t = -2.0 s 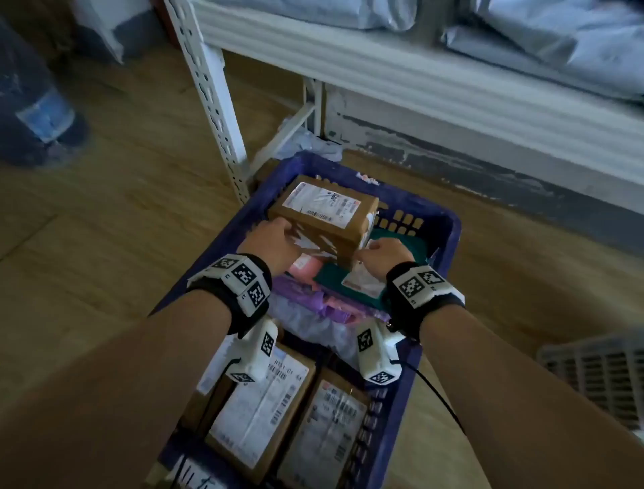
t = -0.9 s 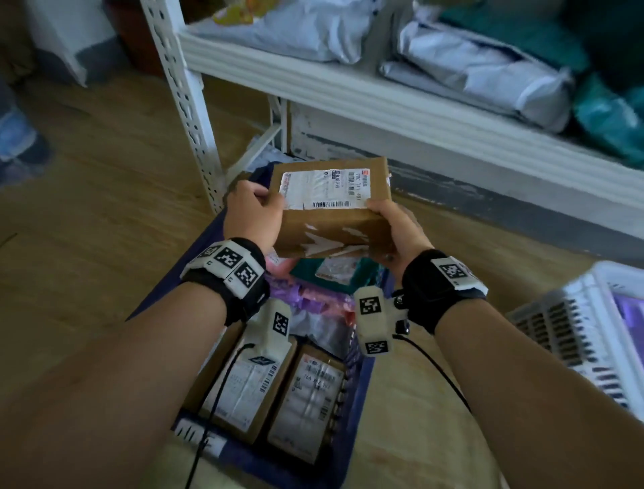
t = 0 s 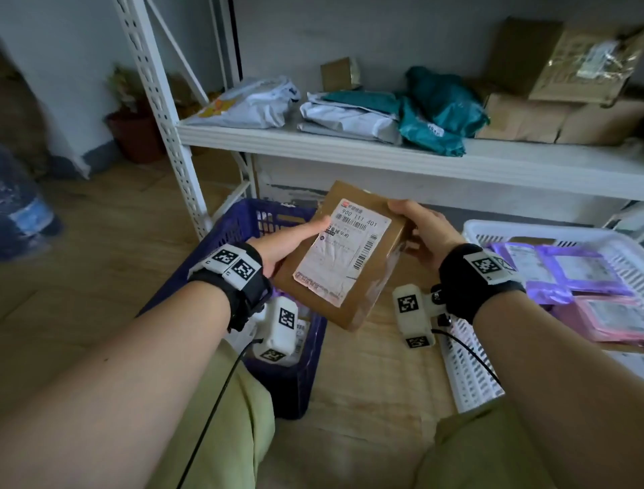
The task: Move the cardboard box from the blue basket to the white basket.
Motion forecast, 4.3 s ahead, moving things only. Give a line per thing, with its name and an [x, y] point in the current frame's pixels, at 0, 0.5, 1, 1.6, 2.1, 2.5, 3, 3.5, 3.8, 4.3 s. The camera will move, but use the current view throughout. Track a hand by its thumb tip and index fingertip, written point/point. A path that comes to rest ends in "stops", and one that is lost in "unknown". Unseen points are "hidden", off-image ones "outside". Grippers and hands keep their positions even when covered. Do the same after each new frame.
brown cardboard box with white label: [343, 253] [367, 257] [371, 244] [351, 238] [343, 243] [408, 228] outside outside [598, 422] [544, 448]
left hand: [337, 221]/[337, 245] [354, 221]/[357, 246] [357, 233]/[363, 241] [338, 228]/[345, 234] [329, 225]/[335, 233] [385, 198]/[389, 212] [559, 210]/[561, 233] [637, 317]/[634, 324] [585, 323]/[585, 320] [558, 339]/[557, 339]
right hand: [384, 204]/[385, 212] [410, 195]/[398, 215] [401, 233]/[391, 240] [384, 230]/[373, 236] [374, 230]/[364, 234] [424, 206]/[412, 215] [613, 211]/[597, 216] outside [603, 405]/[606, 374] [550, 432]/[539, 397]

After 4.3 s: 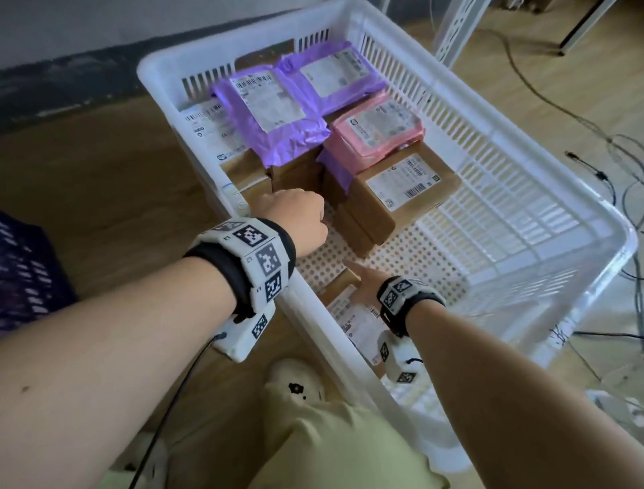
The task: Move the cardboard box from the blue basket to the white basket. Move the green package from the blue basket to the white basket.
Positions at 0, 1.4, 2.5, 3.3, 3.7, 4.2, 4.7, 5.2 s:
left hand: [320, 213]/[323, 208] outside outside outside outside outside outside outside
right hand: [355, 298]/[340, 262] [137, 138]/[143, 126] outside outside outside outside outside outside

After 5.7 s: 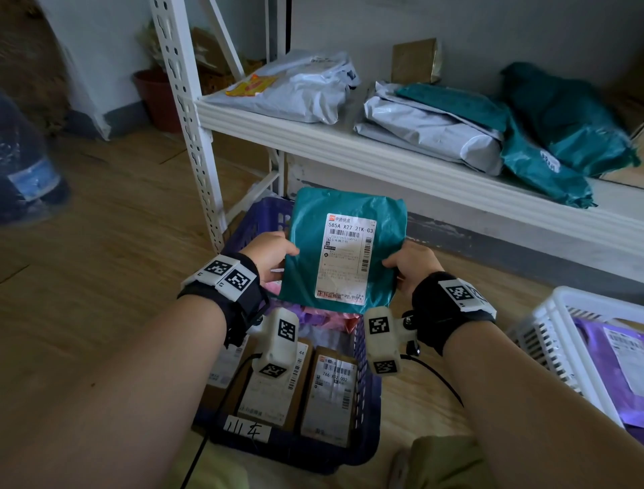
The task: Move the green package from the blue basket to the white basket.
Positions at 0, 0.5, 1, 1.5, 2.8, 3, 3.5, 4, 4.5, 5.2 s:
small green package: [344, 252] [340, 249] [430, 276] outside [551, 484] [551, 485] [567, 467] [563, 476] outside hidden
left hand: [297, 254]/[305, 246] [293, 249]/[305, 238] [384, 243]/[391, 248] outside [513, 370]/[516, 373] [509, 370]/[507, 368] [504, 354]/[498, 347] [485, 377]/[482, 357] [513, 369]/[511, 354] [517, 271]/[511, 246]
right hand: [381, 266]/[377, 251] [354, 253]/[361, 246] [451, 284]/[449, 274] outside outside outside [579, 477]/[547, 441] [534, 483]/[530, 479] [617, 488]/[599, 480] outside/[633, 295]

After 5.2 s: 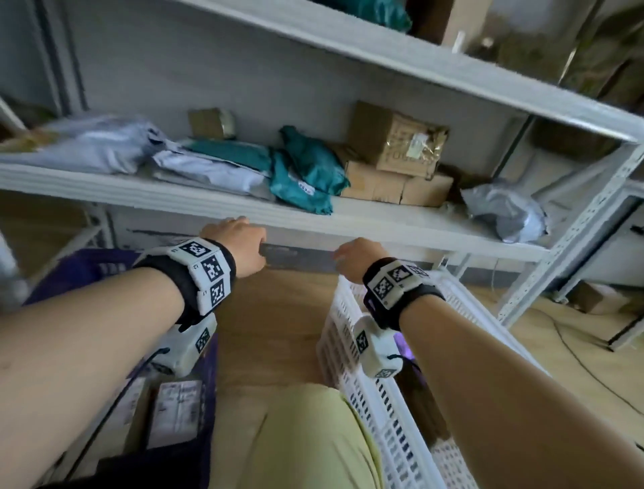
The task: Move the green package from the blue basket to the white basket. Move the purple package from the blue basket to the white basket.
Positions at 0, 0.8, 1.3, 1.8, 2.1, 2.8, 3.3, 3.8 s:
purple package with yellow-marked label: [174, 309] [174, 309] [173, 313] [172, 317] [159, 293] [132, 283] stops
left hand: [264, 254]/[265, 241] [93, 302]/[97, 287] [127, 313]/[127, 309] [139, 316]/[135, 321] [125, 303]/[125, 305] [75, 270]/[62, 284] [71, 272]/[70, 278] [73, 275]/[77, 281]
right hand: [340, 261]/[334, 256] [164, 287]/[170, 292] [180, 316]/[187, 314] [185, 315]/[195, 313] [182, 295]/[177, 292] [162, 288]/[160, 281] [164, 282]/[161, 275] [159, 283]/[159, 277]

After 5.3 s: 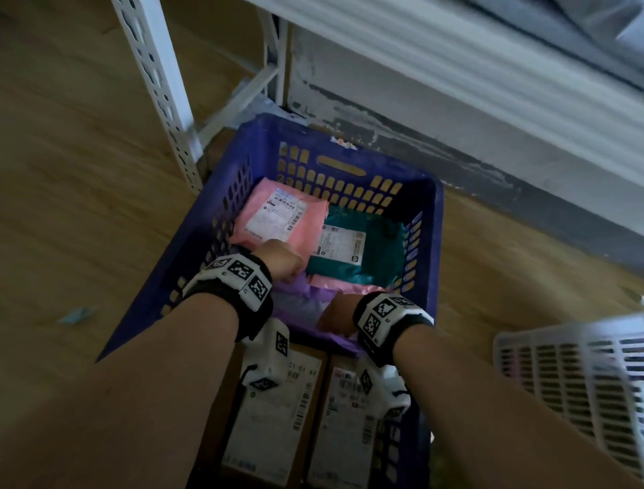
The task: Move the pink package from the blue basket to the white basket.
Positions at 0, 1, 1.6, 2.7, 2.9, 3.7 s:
purple package with yellow-marked label: [314, 318] [326, 333] stops
pink package: [280, 220] [287, 217] [303, 210] [391, 232] [387, 227] [371, 230]
left hand: [296, 270]/[300, 276] [265, 227]/[256, 218] [268, 221]/[264, 231] [308, 180]/[301, 206] [305, 177]/[295, 201] [294, 185]/[292, 206]
right hand: [318, 331]/[326, 321] [315, 248]/[315, 248] [299, 235]/[305, 235] [390, 252]/[381, 234] [384, 247]/[380, 229] [375, 251]/[372, 228]

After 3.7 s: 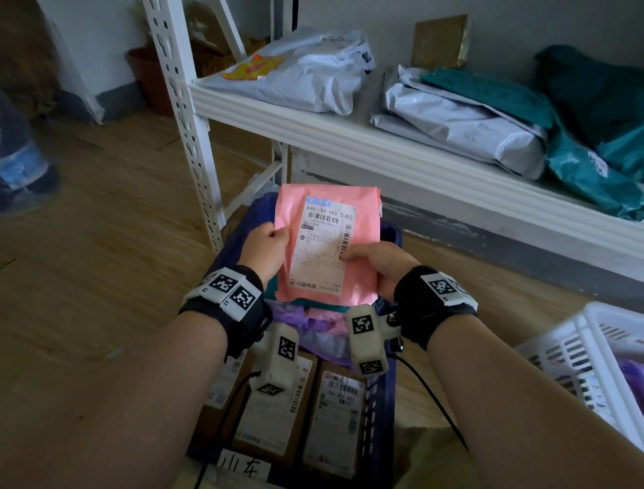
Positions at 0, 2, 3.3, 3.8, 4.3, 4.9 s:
pink package: [327, 245] [313, 340] [319, 337] [308, 342] [298, 347] [317, 333]
large green package: [312, 305] [312, 305] [312, 305] [312, 305] [312, 305] [289, 241]
left hand: [284, 227]/[284, 242] [289, 336]/[286, 338] [291, 287]/[293, 289] [287, 300]/[285, 305] [283, 296]/[284, 296] [284, 286]/[280, 287]
right hand: [334, 261]/[337, 253] [317, 353]/[319, 350] [317, 320]/[325, 321] unknown

